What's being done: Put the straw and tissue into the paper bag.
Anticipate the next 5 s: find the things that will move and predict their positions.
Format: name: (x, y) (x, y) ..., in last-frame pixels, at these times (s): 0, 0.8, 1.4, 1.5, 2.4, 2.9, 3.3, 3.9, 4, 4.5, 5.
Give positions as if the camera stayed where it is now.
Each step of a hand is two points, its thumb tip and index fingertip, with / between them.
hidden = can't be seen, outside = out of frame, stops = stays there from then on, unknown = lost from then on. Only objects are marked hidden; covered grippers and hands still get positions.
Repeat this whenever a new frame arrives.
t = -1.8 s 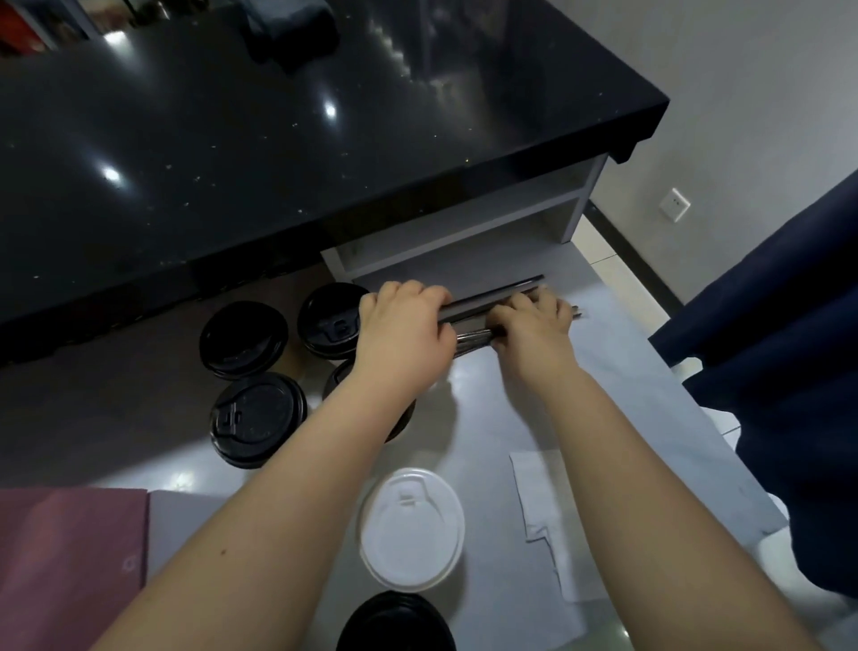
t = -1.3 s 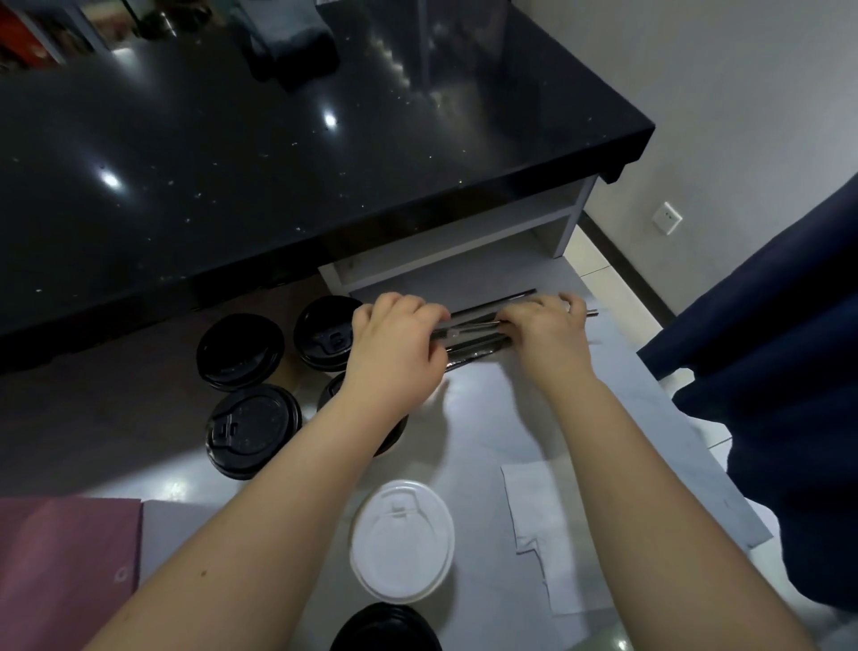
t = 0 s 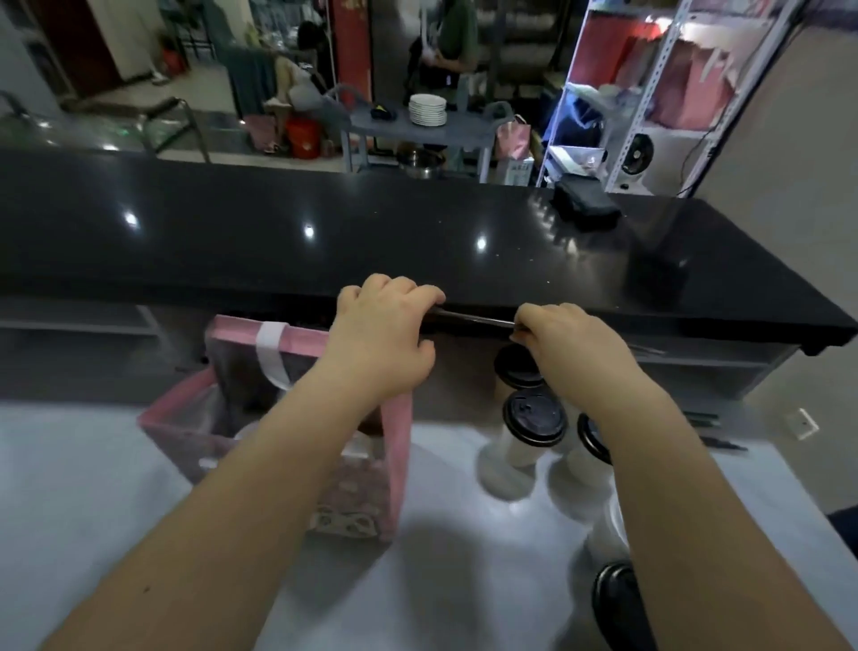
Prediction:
wrapped black straws: (493, 322) (176, 313) (290, 404) hidden hidden hidden hidden hidden hidden hidden hidden
white tissue: (744, 598) (744, 598) (744, 598) (744, 598) (744, 598) (744, 598) (744, 598) (766, 611) (751, 594) (738, 589) (749, 593)
left hand: (429, 334)/(440, 288) (220, 400)/(236, 356) (227, 413)/(230, 324) (231, 404)/(234, 318) (600, 498)/(612, 453) (761, 601)/(762, 560) (763, 625)/(765, 586) (753, 611)/(752, 571) (747, 601)/(747, 562) (737, 593)/(740, 554) (747, 596)/(749, 554)
right hand: (513, 325)/(526, 334) (178, 347)/(159, 357) (301, 397)/(296, 356) (299, 397)/(298, 357) (647, 508)/(644, 474) (810, 650)/(797, 614) (784, 633)/(774, 599) (793, 596)/(783, 591) (774, 582)/(762, 572) (758, 588)/(731, 563) (759, 617)/(759, 608)

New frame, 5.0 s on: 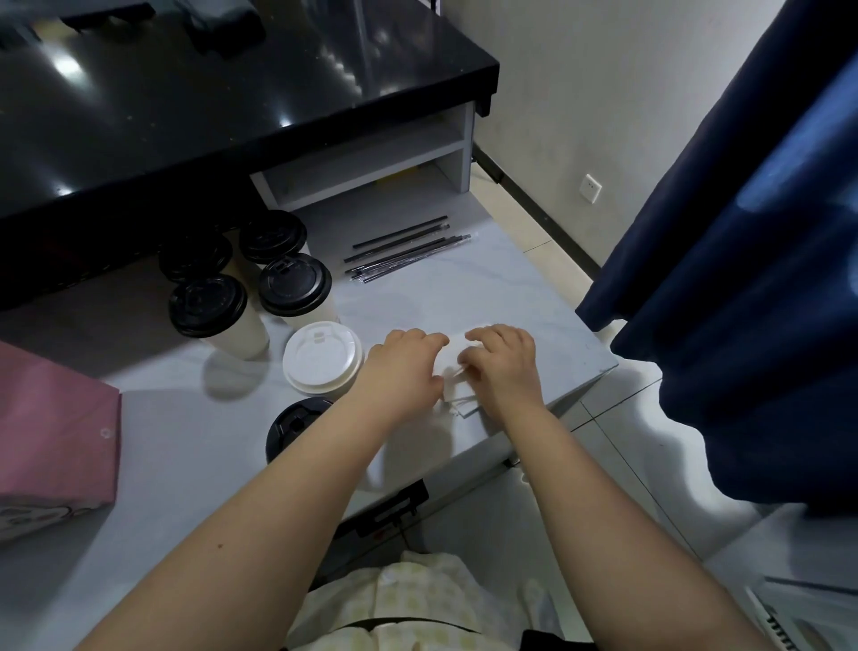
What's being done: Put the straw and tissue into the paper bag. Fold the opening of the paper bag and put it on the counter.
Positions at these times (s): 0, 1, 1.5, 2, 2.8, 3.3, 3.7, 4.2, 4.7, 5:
white tissue: (456, 362) (454, 307) (179, 264) outside outside hidden hidden hidden hidden hidden
pink cat-print bag with white handles: (48, 438) (48, 438) (48, 438) (48, 438) (48, 438) (48, 438) (152, 399) (153, 400) (156, 417) (161, 415)
left hand: (434, 370)/(442, 332) (368, 316)/(389, 272) (63, 322)/(68, 262) outside outside outside outside outside outside outside
right hand: (474, 376)/(467, 369) (457, 306)/(445, 306) (139, 265)/(110, 264) outside outside outside outside outside outside outside

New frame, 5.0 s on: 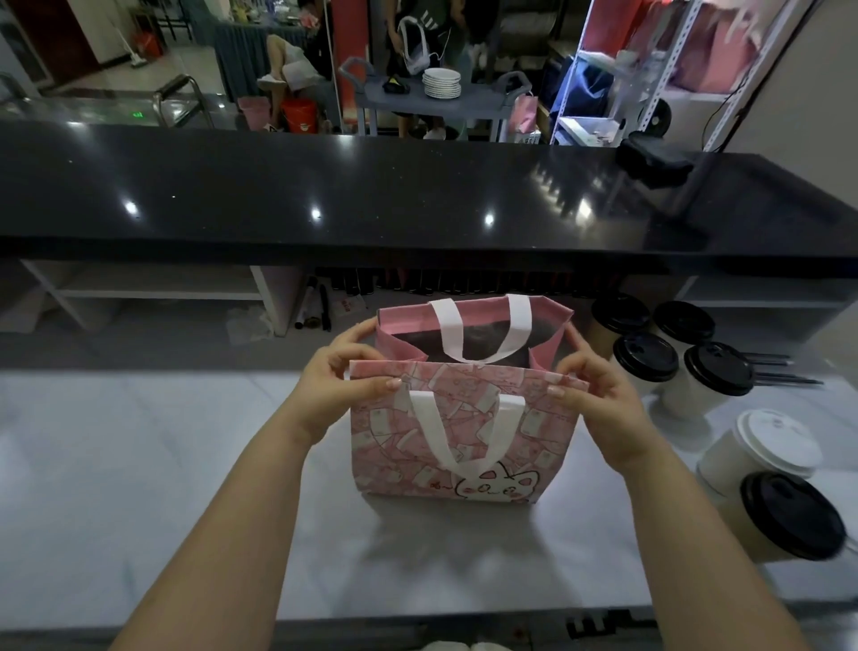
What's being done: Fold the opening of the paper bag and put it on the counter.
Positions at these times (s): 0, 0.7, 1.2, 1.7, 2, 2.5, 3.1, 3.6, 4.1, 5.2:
left hand: (401, 385)/(393, 376) (399, 366)/(376, 357) (412, 354)/(404, 331) (414, 358)/(409, 338) (411, 357)/(407, 342) (411, 356)/(406, 344) (403, 339)/(404, 304) (423, 336)/(453, 298) (417, 328)/(444, 292) (377, 280)/(362, 264)
right hand: (539, 395)/(557, 387) (538, 372)/(562, 367) (536, 328)/(513, 296) (491, 302)/(494, 306) (535, 260)/(552, 273) (516, 354)/(522, 330) (548, 341)/(549, 321) (555, 335)/(529, 305) (547, 333)/(547, 319) (538, 417)/(542, 392)

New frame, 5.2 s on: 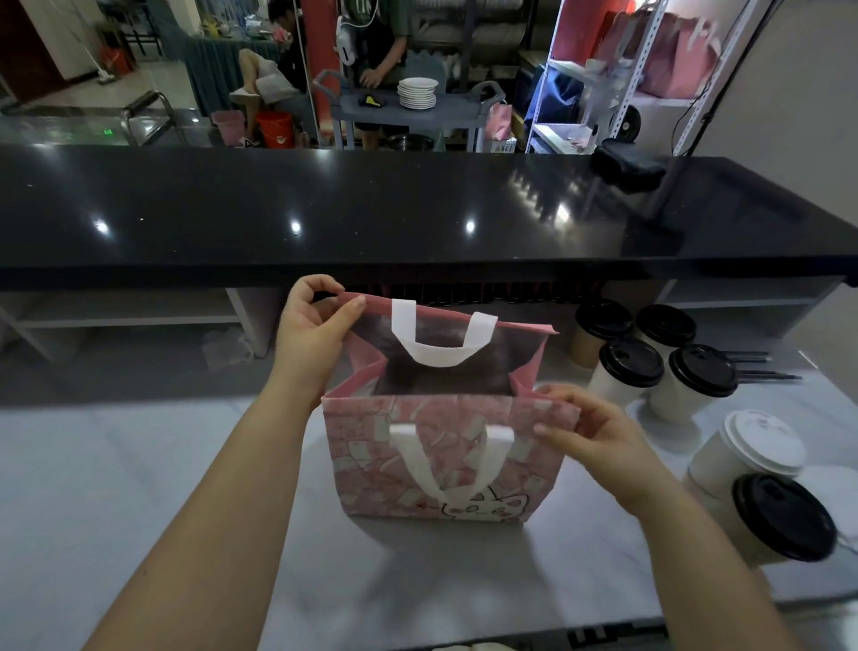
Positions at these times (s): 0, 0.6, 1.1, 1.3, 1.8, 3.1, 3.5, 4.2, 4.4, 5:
left hand: (357, 300)/(341, 285) (344, 308)/(347, 308) (361, 435)/(359, 345) (385, 428)/(363, 362) (380, 369)/(372, 341) (378, 364)/(368, 342) (357, 350)/(362, 346) (428, 359)/(435, 363) (425, 362)/(413, 353) (362, 368)/(369, 354)
right hand: (528, 434)/(531, 408) (517, 375)/(518, 366) (519, 374)/(518, 359) (519, 373)/(519, 361) (522, 375)/(526, 360) (511, 368)/(516, 345) (527, 357)/(515, 359) (469, 368)/(462, 373) (485, 357)/(476, 350) (524, 374)/(509, 354)

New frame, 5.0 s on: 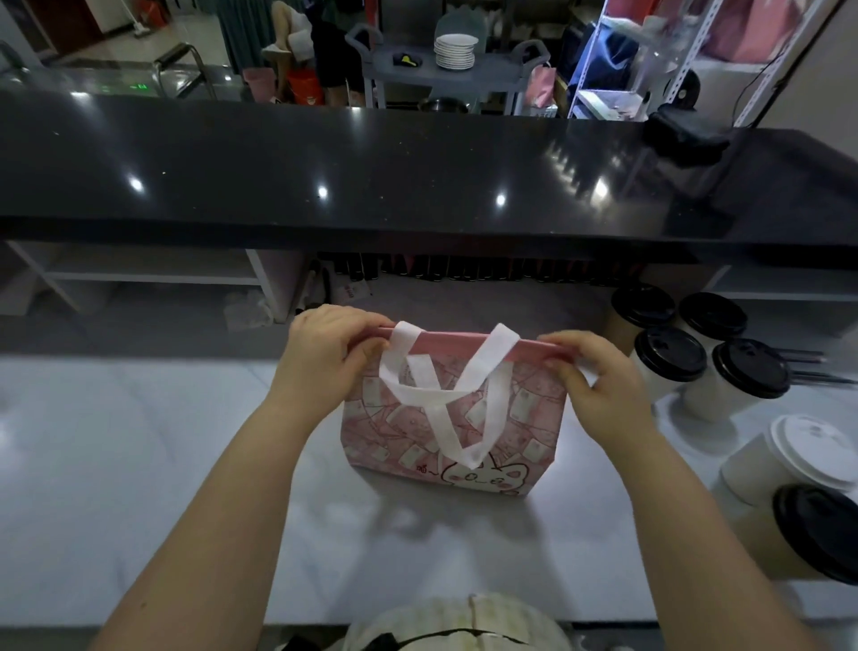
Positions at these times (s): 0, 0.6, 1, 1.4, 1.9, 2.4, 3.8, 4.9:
pink cat-print bag with white handles: (453, 413) (456, 374) (450, 375) (455, 371) (458, 367) (456, 368) (497, 389) (486, 404)
left hand: (380, 341)/(388, 327) (394, 286)/(395, 256) (458, 439)/(427, 390) (458, 457)/(425, 407) (455, 436)/(430, 403) (430, 465)/(427, 458) (484, 414)/(486, 414) (373, 371)/(371, 362)
right hand: (553, 359)/(538, 336) (536, 360)/(530, 358) (486, 411)/(497, 358) (500, 452)/(516, 388) (489, 439)/(513, 407) (513, 437)/(533, 429) (525, 398)/(527, 387) (574, 360)/(580, 358)

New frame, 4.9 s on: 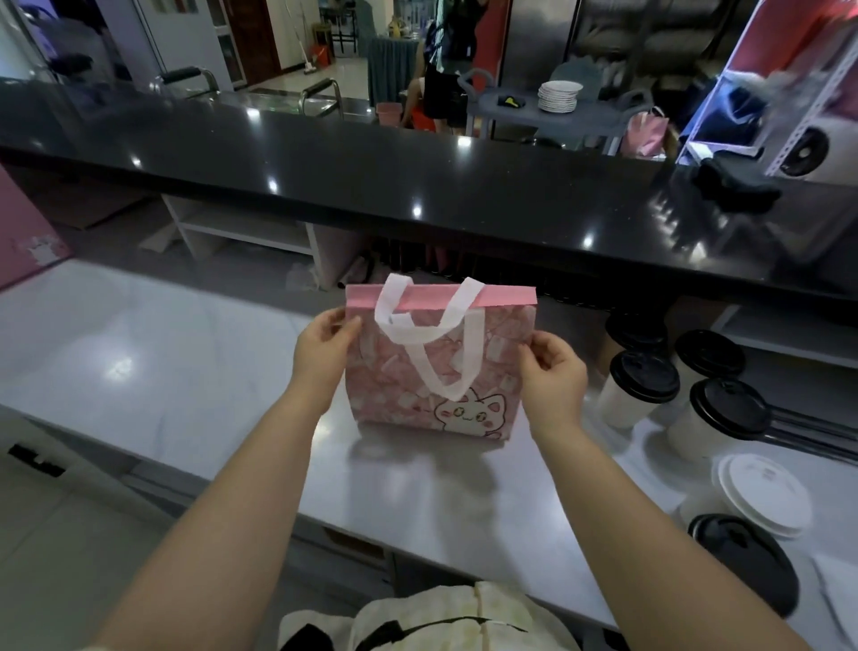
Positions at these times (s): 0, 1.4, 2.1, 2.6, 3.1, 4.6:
pink cat-print bag with white handles: (437, 362) (446, 362) (379, 319) (52, 312) outside outside
left hand: (356, 316)/(358, 311) (369, 424)/(362, 416) (293, 369)/(290, 361) outside outside outside
right hand: (521, 344)/(519, 338) (510, 428)/(512, 419) (456, 368)/(458, 354) (218, 326)/(211, 317) outside outside

